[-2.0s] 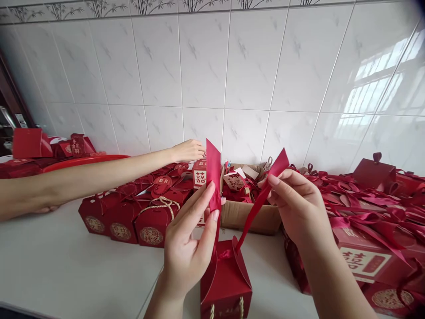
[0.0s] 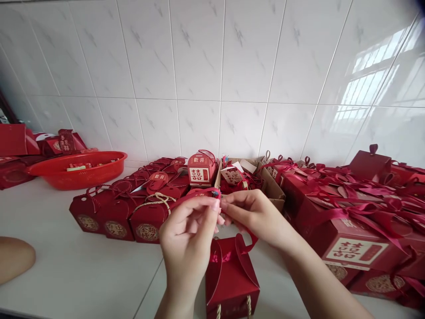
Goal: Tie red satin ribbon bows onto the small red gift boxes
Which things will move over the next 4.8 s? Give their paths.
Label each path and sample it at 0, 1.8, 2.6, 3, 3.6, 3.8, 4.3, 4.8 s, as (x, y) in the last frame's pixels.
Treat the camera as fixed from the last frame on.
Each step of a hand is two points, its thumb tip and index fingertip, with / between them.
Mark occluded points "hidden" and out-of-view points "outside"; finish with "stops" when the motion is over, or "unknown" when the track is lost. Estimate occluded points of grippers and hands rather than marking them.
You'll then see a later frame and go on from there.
small red gift box with gold rope handle: (231, 277) (231, 277) (231, 277) (231, 277) (231, 277) (231, 277) (231, 277) (236, 288)
red satin ribbon: (226, 222) (224, 214) (226, 220) (228, 225) (229, 254) (229, 259) (229, 257) (234, 257)
right hand: (221, 207)/(216, 219) (234, 215)/(227, 222) (243, 229)/(233, 240) (260, 226)/(252, 239) (267, 250)/(289, 259) (275, 254)/(294, 259) (267, 247)/(262, 233) (246, 271)/(251, 254)

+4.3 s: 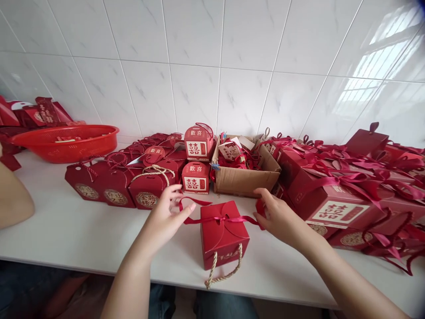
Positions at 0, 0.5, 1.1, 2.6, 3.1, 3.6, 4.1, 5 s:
small red gift box with gold rope handle: (223, 234) (225, 235) (233, 232) (242, 230) stops
red satin ribbon: (222, 219) (227, 218) (235, 216) (252, 218) (246, 214) (250, 209) (254, 203) (242, 202)
left hand: (194, 202)/(187, 192) (220, 215)/(211, 218) (231, 215)/(228, 215) (238, 214)/(234, 209) (237, 215)/(235, 210) (237, 214)/(237, 210) (255, 211)/(255, 216) (239, 203)/(241, 202)
right hand: (258, 211)/(254, 200) (238, 228)/(243, 216) (243, 218)/(262, 223) (265, 222)/(263, 227) (268, 207)/(267, 205) (275, 189)/(275, 189) (268, 189)/(270, 185) (254, 205)/(252, 203)

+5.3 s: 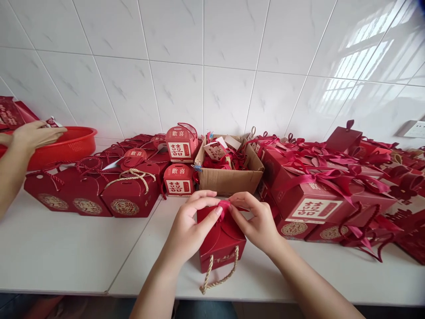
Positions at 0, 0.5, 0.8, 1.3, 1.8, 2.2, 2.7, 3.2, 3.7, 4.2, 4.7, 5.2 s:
small red gift box with gold rope handle: (222, 237) (221, 238) (221, 237) (223, 237) (224, 237) (224, 238) (222, 242) (220, 241) (223, 240) (224, 240) (220, 239) (222, 248)
red satin ribbon: (224, 206) (222, 210) (222, 212) (223, 211) (225, 200) (221, 208) (218, 213) (220, 213) (221, 217) (220, 212) (221, 216) (229, 230)
left hand: (219, 208)/(223, 204) (211, 209)/(208, 204) (209, 217)/(196, 227) (208, 216)/(195, 230) (230, 192)/(234, 192) (217, 213)/(213, 216) (220, 219)/(219, 215) (216, 214)/(219, 221) (213, 213)/(218, 217) (219, 218)/(214, 205) (214, 217)/(217, 220) (213, 223)/(220, 224)
right hand: (232, 207)/(230, 204) (223, 215)/(222, 217) (226, 215)/(222, 218) (225, 211)/(226, 218) (222, 220)/(222, 228) (223, 210)/(227, 228) (221, 213)/(224, 212) (221, 219)/(219, 219) (221, 216)/(223, 228) (222, 214)/(220, 222) (224, 215)/(218, 219) (241, 204)/(233, 202)

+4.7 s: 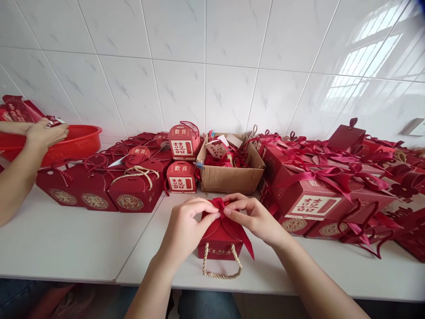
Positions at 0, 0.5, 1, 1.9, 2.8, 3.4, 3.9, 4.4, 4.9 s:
small red gift box with gold rope handle: (220, 232) (222, 240) (220, 240) (221, 240) (221, 242) (223, 242) stops
red satin ribbon: (222, 211) (229, 224) (228, 222) (226, 223) (230, 223) (233, 223) stops
left hand: (215, 212)/(218, 215) (214, 217)/(220, 219) (215, 216)/(221, 220) (211, 219)/(214, 223) (221, 214)/(213, 223) (226, 211)/(212, 222) (225, 217)/(208, 226) (226, 212)/(207, 224) (227, 217)/(210, 227)
right hand: (224, 210)/(219, 214) (240, 199)/(234, 198) (226, 211)/(228, 210) (236, 215)/(220, 231) (238, 211)/(228, 220) (236, 209)/(233, 209) (238, 202)/(239, 204) (239, 205)/(236, 210) (238, 200)/(242, 203)

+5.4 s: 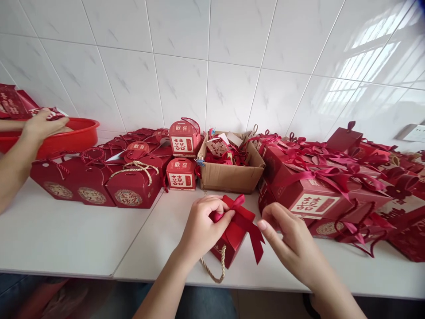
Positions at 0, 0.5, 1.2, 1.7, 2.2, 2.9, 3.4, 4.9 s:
small red gift box with gold rope handle: (230, 232) (232, 233) (231, 233) (231, 237) (229, 238) (230, 242) (231, 242) (225, 243)
red satin ribbon: (236, 213) (234, 217) (237, 215) (234, 221) (236, 223) (234, 227) (232, 226) (226, 228)
left hand: (230, 210)/(217, 222) (232, 207)/(217, 222) (231, 210)/(215, 221) (233, 215)/(222, 223) (235, 222)/(225, 223) (233, 219)/(212, 226) (217, 198)/(215, 222) (220, 200)/(211, 223)
right hand: (255, 219)/(264, 227) (240, 250)/(252, 269) (242, 202)/(248, 205) (241, 203)/(253, 215) (243, 205)/(256, 217) (243, 213)/(256, 224) (246, 205)/(251, 217) (224, 229)/(229, 233)

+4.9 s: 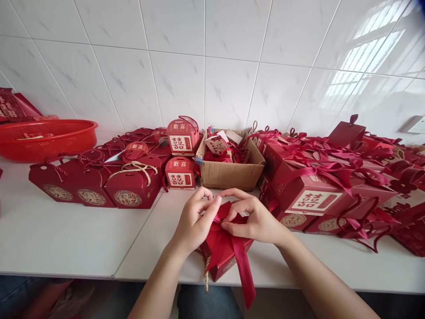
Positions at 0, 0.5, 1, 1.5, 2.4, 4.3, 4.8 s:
small red gift box with gold rope handle: (224, 242) (227, 241) (226, 242) (224, 253) outside outside outside
red satin ribbon: (226, 227) (226, 226) (230, 225) (229, 228) outside outside outside
left hand: (219, 198)/(211, 222) (214, 200)/(204, 222) (205, 193)/(212, 220) (193, 197)/(205, 199) (195, 232)/(194, 232) (192, 237)/(194, 239) (193, 235)/(193, 238)
right hand: (224, 228)/(229, 232) (225, 228)/(230, 232) (251, 238)/(231, 194) (245, 277)/(236, 202) outside unknown

